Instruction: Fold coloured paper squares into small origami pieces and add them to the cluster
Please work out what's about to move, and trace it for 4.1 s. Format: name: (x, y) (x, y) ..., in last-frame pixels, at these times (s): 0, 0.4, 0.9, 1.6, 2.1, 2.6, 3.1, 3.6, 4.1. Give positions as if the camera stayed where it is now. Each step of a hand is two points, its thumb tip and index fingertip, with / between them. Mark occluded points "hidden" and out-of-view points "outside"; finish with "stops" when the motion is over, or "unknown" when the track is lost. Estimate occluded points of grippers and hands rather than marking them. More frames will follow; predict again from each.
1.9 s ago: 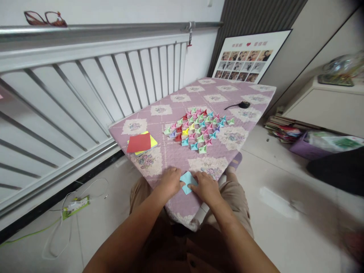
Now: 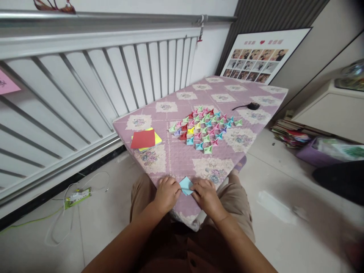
left hand: (180, 189)/(179, 190) (180, 185)/(177, 187) (180, 183)/(177, 185) (176, 184)/(179, 185) (179, 188)/(180, 185) (179, 183)/(180, 184) (183, 183)/(183, 175) (185, 187)/(186, 174) (185, 191)/(187, 184)
right hand: (193, 190)/(191, 190) (191, 184)/(196, 189) (194, 183)/(192, 180) (187, 190)/(185, 182) (189, 188)/(185, 183) (188, 182)/(187, 184) (188, 182)/(185, 181) (194, 181)/(189, 180) (191, 183)/(188, 182)

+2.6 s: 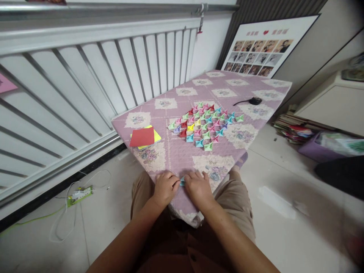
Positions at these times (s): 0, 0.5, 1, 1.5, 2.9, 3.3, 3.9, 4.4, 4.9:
light blue origami paper: (182, 181) (182, 178) (190, 178) (190, 179) (184, 185) (183, 187) (182, 186) stops
left hand: (179, 182)/(180, 182) (183, 181)/(183, 173) (185, 186)/(185, 173) (185, 189)/(187, 182) (178, 182)/(184, 178) (178, 184)/(185, 178) (179, 188)/(185, 180) (177, 186)/(186, 179) (185, 208)/(186, 192)
right hand: (188, 180)/(187, 182) (188, 180)/(185, 179) (194, 179)/(189, 178) (191, 181)/(187, 181) (189, 185)/(186, 179) (188, 188)/(182, 181) (189, 194)/(182, 185) (190, 189)/(184, 184) (190, 195)/(184, 186)

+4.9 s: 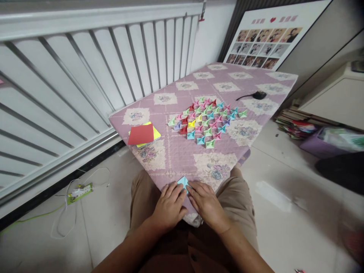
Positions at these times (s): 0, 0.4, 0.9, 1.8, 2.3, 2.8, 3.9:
left hand: (185, 208)/(187, 192) (191, 219)/(186, 193) (190, 218)/(187, 193) (179, 189)/(181, 188) (178, 182)/(175, 185) (180, 182)/(181, 181) (182, 194)/(185, 183)
right hand: (191, 195)/(184, 186) (186, 201)/(184, 181) (189, 185)/(187, 174) (188, 189)/(184, 186) (188, 181)/(193, 186) (189, 180)/(191, 181) (189, 184)/(185, 181)

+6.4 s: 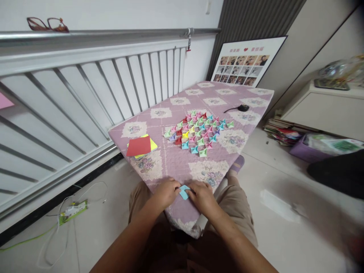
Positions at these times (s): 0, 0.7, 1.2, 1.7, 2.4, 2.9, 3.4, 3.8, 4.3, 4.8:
light blue origami paper: (184, 191) (184, 193) (182, 191) (184, 192) (182, 193) (182, 193) (183, 198) (183, 201) stops
left hand: (179, 189)/(180, 192) (179, 192)/(180, 192) (179, 202)/(184, 194) (176, 203)/(184, 195) (172, 203)/(179, 190) (178, 196)/(179, 198) (179, 196)/(179, 201) (179, 199)/(178, 204) (178, 199)/(178, 204) (184, 211)/(187, 198)
right hand: (188, 189)/(188, 192) (190, 194)/(186, 191) (188, 201)/(184, 193) (196, 202)/(190, 194) (188, 192)/(187, 193) (184, 196)/(188, 200) (185, 196)/(187, 202) (185, 197)/(186, 203) (187, 202)/(182, 203) (187, 208)/(183, 210)

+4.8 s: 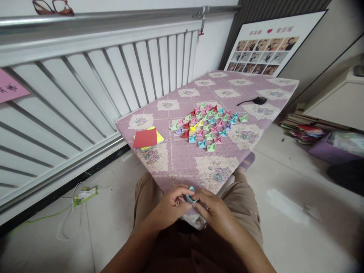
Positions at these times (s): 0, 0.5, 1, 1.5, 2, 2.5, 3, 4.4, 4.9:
light blue origami paper: (191, 196) (190, 196) (189, 193) (188, 195) (188, 199) (186, 191) stops
left hand: (190, 204)/(193, 193) (188, 198)/(186, 198) (190, 198)/(189, 199) (192, 201)/(188, 205) (187, 199)/(188, 198) (183, 191)/(186, 189) (180, 189)/(182, 191) (179, 201)/(186, 194) (179, 196)/(183, 194)
right hand: (193, 202)/(189, 204) (191, 196)/(191, 199) (189, 194)/(189, 189) (191, 190)/(190, 193) (189, 190)/(190, 197) (191, 192)/(188, 191) (189, 191)/(188, 190) (191, 202)/(185, 194) (188, 192)/(189, 195)

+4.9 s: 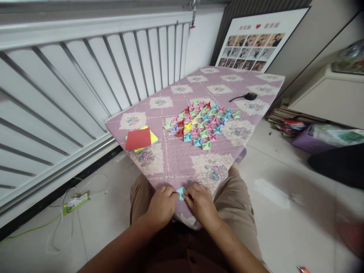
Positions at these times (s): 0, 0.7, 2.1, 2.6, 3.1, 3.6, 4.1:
light blue origami paper: (181, 193) (184, 195) (187, 191) (187, 191) (187, 190) (187, 182) (187, 182)
left hand: (177, 199)/(180, 196) (180, 195)/(182, 193) (182, 193)/(182, 196) (183, 191)/(180, 192) (185, 191)/(180, 191) (184, 189)/(184, 191) (185, 189)/(184, 188)
right hand: (185, 194)/(187, 197) (189, 196)/(185, 190) (190, 191)/(193, 194) (189, 188)/(194, 192) (189, 187)/(193, 182) (191, 194)/(193, 188) (194, 185)/(191, 179)

